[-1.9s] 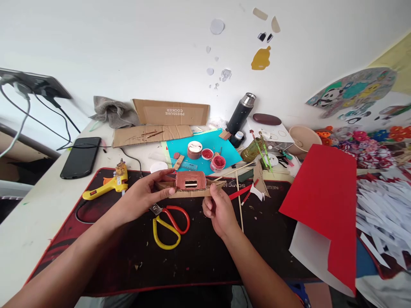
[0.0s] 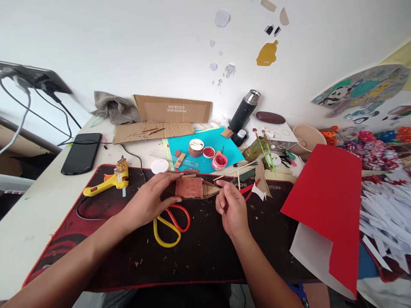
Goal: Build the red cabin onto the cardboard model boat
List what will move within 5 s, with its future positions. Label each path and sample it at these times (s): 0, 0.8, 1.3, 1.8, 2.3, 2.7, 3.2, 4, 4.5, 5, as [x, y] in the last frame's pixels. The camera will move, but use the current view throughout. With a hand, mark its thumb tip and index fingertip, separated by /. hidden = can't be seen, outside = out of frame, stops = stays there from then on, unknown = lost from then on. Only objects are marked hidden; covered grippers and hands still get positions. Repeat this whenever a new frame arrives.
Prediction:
cardboard model boat with red cabin: [189, 187] [189, 187] [189, 187] [191, 187] [192, 185] [192, 185] [192, 184] [184, 177] [186, 179] [188, 182]
left hand: [182, 196]/[184, 176] [161, 176]/[159, 159] [170, 197]/[171, 175] [172, 195]/[170, 195] [173, 194]/[171, 193] [173, 194]/[170, 188] [183, 191]/[184, 174] [176, 174]/[179, 168] [179, 177]/[181, 172] [180, 180]/[182, 173]
right hand: [226, 182]/[217, 183] [279, 177]/[272, 180] [206, 207]/[202, 199] [219, 193]/[213, 195] [217, 195]/[211, 197] [216, 195]/[211, 197] [218, 197]/[211, 198] [218, 199]/[210, 200] stops

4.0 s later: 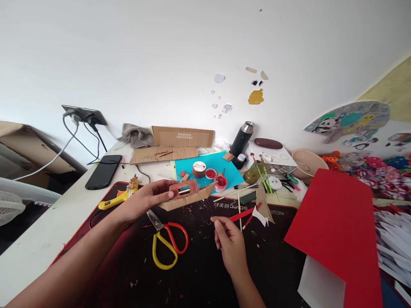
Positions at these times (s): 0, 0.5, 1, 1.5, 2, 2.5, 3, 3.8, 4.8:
left hand: [178, 191]/[182, 187] [180, 194]/[183, 191] [181, 197]/[185, 192] [181, 198]/[185, 192] [181, 200]/[184, 193] [181, 201]/[183, 190] [175, 205]/[177, 189] [175, 195]/[178, 190] [180, 198]/[182, 194]
right hand: [216, 219]/[209, 222] [214, 219]/[208, 222] [213, 219]/[207, 222] [213, 219]/[207, 222] [212, 219]/[207, 222] [211, 219]/[207, 223] [210, 219]/[206, 222] [211, 219]/[206, 223] [182, 227]/[186, 201]

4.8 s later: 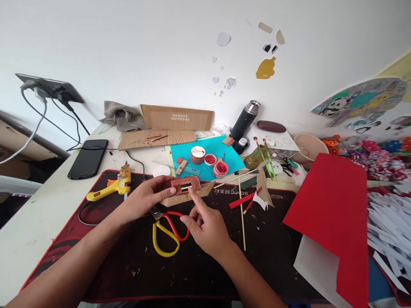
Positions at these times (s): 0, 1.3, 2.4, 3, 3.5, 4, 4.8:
cardboard model boat with red cabin: [186, 190] [183, 187] [172, 174] [172, 174] [173, 175] [173, 175] hidden
thin wooden stick: [241, 213] [241, 213] [241, 213] [241, 213] [251, 207] [234, 197] [234, 197]
thin wooden stick: [235, 178] [235, 178] [235, 178] [235, 178] [235, 178] [233, 180] [216, 203]
left hand: [180, 188]/[181, 182] [176, 184]/[176, 177] [166, 174]/[164, 171] [166, 175]/[164, 171] [169, 175]/[166, 173] [168, 176]/[167, 174] unknown
right hand: [183, 216]/[185, 189] [174, 224]/[178, 197] [204, 203]/[199, 205] [234, 199]/[232, 200] [241, 197]/[240, 199] [231, 186]/[228, 181] [210, 211]/[207, 211]

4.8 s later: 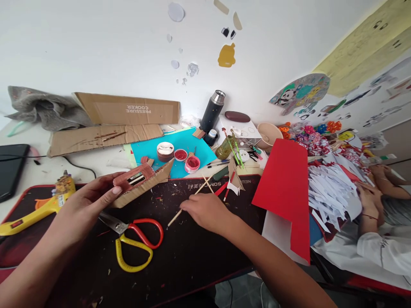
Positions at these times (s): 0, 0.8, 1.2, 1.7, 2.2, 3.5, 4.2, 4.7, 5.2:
thin wooden stick: [189, 201] [191, 221] [191, 221] [169, 223] [164, 223] [163, 220] [164, 221] [185, 212] [202, 205]
right hand: [185, 209]/[182, 209] [179, 224]/[186, 219] [191, 214]/[182, 211] [172, 220]/[165, 213] [165, 216]/[160, 206] [163, 216]/[158, 206] [164, 215]/[158, 206] [185, 203]/[180, 198] [201, 202]/[194, 198]

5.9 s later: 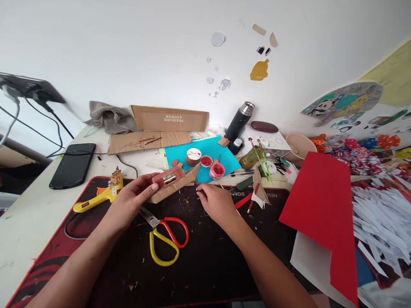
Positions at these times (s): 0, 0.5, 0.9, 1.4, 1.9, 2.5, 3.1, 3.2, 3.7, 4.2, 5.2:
cardboard model boat with red cabin: [171, 181] [171, 182] [173, 183] [175, 185] [175, 185] [175, 185] [176, 185] [177, 186] [179, 187] stops
tiny wooden stick piece: hidden hidden hidden hidden hidden hidden [188, 201] [188, 198] [184, 188] stops
left hand: [161, 182]/[164, 177] [162, 182]/[165, 180] [165, 183]/[164, 178] [167, 186]/[165, 178] [167, 187]/[165, 178] [167, 187]/[165, 178] [168, 189]/[165, 179] [170, 189]/[166, 180] [174, 195]/[168, 182] [176, 197]/[170, 183] [177, 198]/[170, 183]
right hand: [199, 193]/[197, 191] [199, 190]/[196, 189] [198, 192]/[196, 193] [196, 200]/[194, 200] [195, 199]/[194, 200] [197, 201]/[195, 201] [190, 201]/[189, 204] [189, 199]/[188, 202] [185, 190]/[184, 192] stops

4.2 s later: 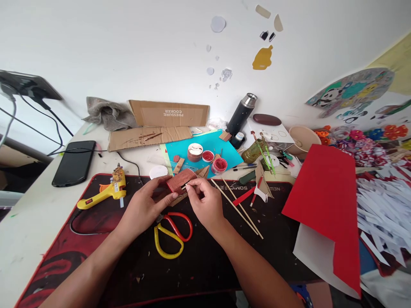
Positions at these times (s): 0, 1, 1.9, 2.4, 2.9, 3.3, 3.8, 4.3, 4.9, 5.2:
right hand: [189, 185]/[187, 188] [189, 185]/[188, 187] [190, 186]/[190, 188] [190, 186]/[190, 188] [190, 186]/[190, 188] [192, 185]/[191, 188] [191, 187]/[191, 186] [191, 186]/[191, 187] [194, 186]/[194, 188] [197, 184]/[198, 188]

